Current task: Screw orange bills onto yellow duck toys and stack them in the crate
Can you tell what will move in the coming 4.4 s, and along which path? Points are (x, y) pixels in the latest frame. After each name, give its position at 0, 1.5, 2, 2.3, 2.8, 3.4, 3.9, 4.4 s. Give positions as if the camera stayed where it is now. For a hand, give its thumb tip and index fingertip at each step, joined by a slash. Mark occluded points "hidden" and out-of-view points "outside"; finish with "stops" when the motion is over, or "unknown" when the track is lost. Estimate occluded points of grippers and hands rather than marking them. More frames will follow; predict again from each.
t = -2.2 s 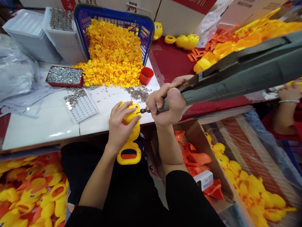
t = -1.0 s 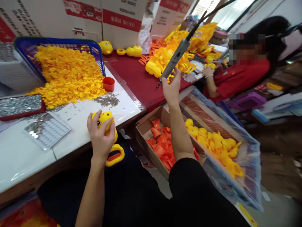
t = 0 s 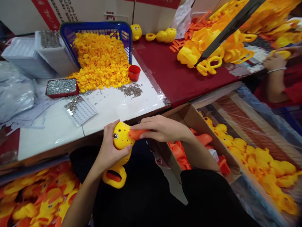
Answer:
yellow duck toy: (120, 151) (77, 171) (75, 132) (103, 114) (103, 116) (96, 130) (101, 134) (107, 143)
orange lower bill: (137, 134) (101, 152) (97, 110) (123, 92) (119, 92) (105, 115) (103, 124) (100, 119)
orange upper bill: hidden hidden hidden hidden hidden (69, 135) (80, 131) (81, 136)
left hand: (128, 143)/(120, 121) (96, 164)/(75, 173) (75, 147)/(54, 120) outside unknown
right hand: (138, 136)/(128, 130) (104, 151)/(85, 142) (91, 142)/(77, 113) (121, 99)/(107, 95) (120, 97)/(102, 99) (96, 136)/(93, 117) (100, 145)/(94, 126) (96, 133)/(90, 127)

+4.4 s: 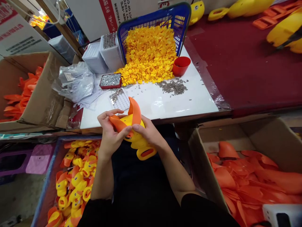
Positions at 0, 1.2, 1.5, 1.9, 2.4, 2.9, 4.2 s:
yellow duck toy: (137, 136) (131, 135) (138, 138) (151, 141) (143, 118) (154, 105) (153, 102)
orange lower bill: (135, 112) (146, 131) (158, 135) (187, 137) (176, 101) (173, 77) (178, 71)
orange upper bill: (118, 124) (111, 136) (118, 144) (142, 152) (185, 120) (187, 97) (188, 95)
left hand: (129, 126)/(112, 116) (134, 153)/(107, 117) (137, 159)/(125, 125) (156, 162)/(141, 129) (170, 121)/(182, 119) (161, 108)/(163, 101) (185, 123)/(181, 122)
right hand: (130, 124)/(126, 118) (136, 160)/(130, 120) (145, 165)/(133, 122) (146, 159)/(138, 120) outside outside unknown

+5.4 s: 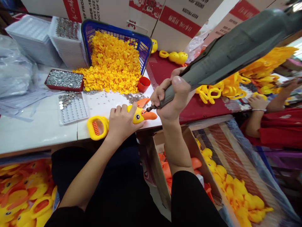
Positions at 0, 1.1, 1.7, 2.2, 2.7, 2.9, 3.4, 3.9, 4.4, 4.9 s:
gray electric screwdriver: hidden hidden hidden hidden hidden (147, 85) (151, 90) hidden hidden hidden
orange lower bill: (143, 102) (140, 103) (139, 103) (138, 103) (138, 104) (137, 104) (137, 105) (136, 106) (138, 106) (141, 104)
left hand: (144, 122)/(134, 104) (143, 121)/(135, 103) (145, 115)/(135, 104) (144, 115)/(135, 103) (143, 116)/(135, 103) (143, 116)/(135, 104) (143, 116)/(135, 104) (144, 116)/(135, 104) (144, 117)/(134, 103) (100, 108)/(102, 106)
right hand: (184, 69)/(169, 78) (169, 70)/(163, 80) (169, 72)/(162, 79) (173, 72)/(161, 81) (170, 68)/(166, 80) (174, 68)/(167, 81) (171, 74)/(161, 82) (153, 82)/(153, 83) (158, 86)/(154, 85) (185, 76)/(175, 78)

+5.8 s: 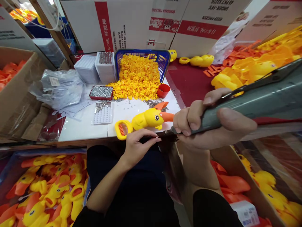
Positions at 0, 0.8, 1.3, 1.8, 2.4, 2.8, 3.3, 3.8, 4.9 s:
yellow duck toy: (143, 121) (141, 122) (143, 121) (143, 123) (143, 123) (143, 124) (143, 124) (144, 124) (137, 119)
gray electric screwdriver: (252, 102) (246, 99) (235, 55) (212, 58) (201, 54) (191, 62) (192, 68) (234, 67) (279, 78)
orange lower bill: (161, 105) (161, 106) (161, 105) (160, 107) (162, 108) (162, 109) (162, 109) (162, 108) (162, 115)
orange upper bill: (168, 117) (168, 117) (170, 117) (169, 118) (169, 119) (170, 119) (169, 120) (171, 121) (156, 105)
left hand: (162, 138)/(158, 138) (166, 136)/(159, 112) (160, 123)/(157, 108) (161, 124)/(158, 111) (161, 125)/(155, 109) (160, 125)/(153, 107) (159, 125)/(153, 107) (149, 128)/(154, 112) (124, 111)/(126, 109)
right hand: (221, 108)/(210, 104) (213, 102)/(210, 101) (194, 64)/(188, 73) (181, 66)/(179, 77) (167, 77)/(170, 82) (164, 77)/(165, 81) (166, 81)/(166, 84) (201, 77)/(194, 78) (231, 88)/(219, 91)

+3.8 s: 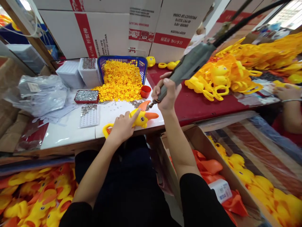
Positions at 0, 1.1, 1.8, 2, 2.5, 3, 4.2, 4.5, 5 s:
yellow duck toy: (130, 122) (121, 116) stops
gray electric screwdriver: (185, 68) (210, 75) (208, 71) (209, 74) (211, 87) (213, 97) (166, 65) (154, 65) (152, 69)
orange lower bill: (144, 105) (143, 111) stops
orange upper bill: (152, 116) (137, 102) (137, 102) (137, 102) (137, 102) (137, 102) (138, 104) (137, 106) (136, 105)
small metal screw: hidden hidden hidden (138, 133) (146, 134) hidden hidden hidden hidden
left hand: (135, 125)/(138, 110) (111, 111)/(112, 110) (111, 108)/(112, 110) (139, 134)/(136, 133) (147, 135)/(145, 134) (151, 133)/(147, 123) (143, 118)/(134, 104) stops
right hand: (165, 76)/(163, 78) (185, 84)/(180, 87) (183, 78)/(177, 85) (185, 81)/(176, 86) (188, 97)/(179, 101) (182, 105)/(178, 105) (142, 77)/(146, 84) (135, 82)/(140, 86) (135, 86)/(136, 86)

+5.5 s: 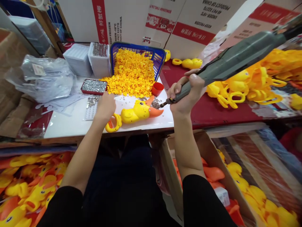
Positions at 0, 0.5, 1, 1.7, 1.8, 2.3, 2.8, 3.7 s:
gray electric screwdriver: (229, 63) (227, 69) (255, 67) (268, 77) (268, 78) (267, 85) (263, 67) (185, 57)
small metal screw: hidden hidden (129, 121) (144, 129) (144, 128) (146, 129) hidden hidden
left hand: (114, 99)/(114, 98) (110, 99)/(113, 102) (127, 118)/(125, 121) (143, 127)/(143, 128) (143, 127)/(143, 128) (145, 128)/(145, 129) (148, 117)/(141, 101) (151, 116)/(143, 102)
right hand: (193, 71)/(188, 77) (188, 78)/(180, 82) (222, 71)/(197, 81) (230, 79)/(197, 88) (227, 80)/(198, 88) (230, 80)/(198, 92) (200, 75)/(191, 83) (162, 65)/(162, 75)

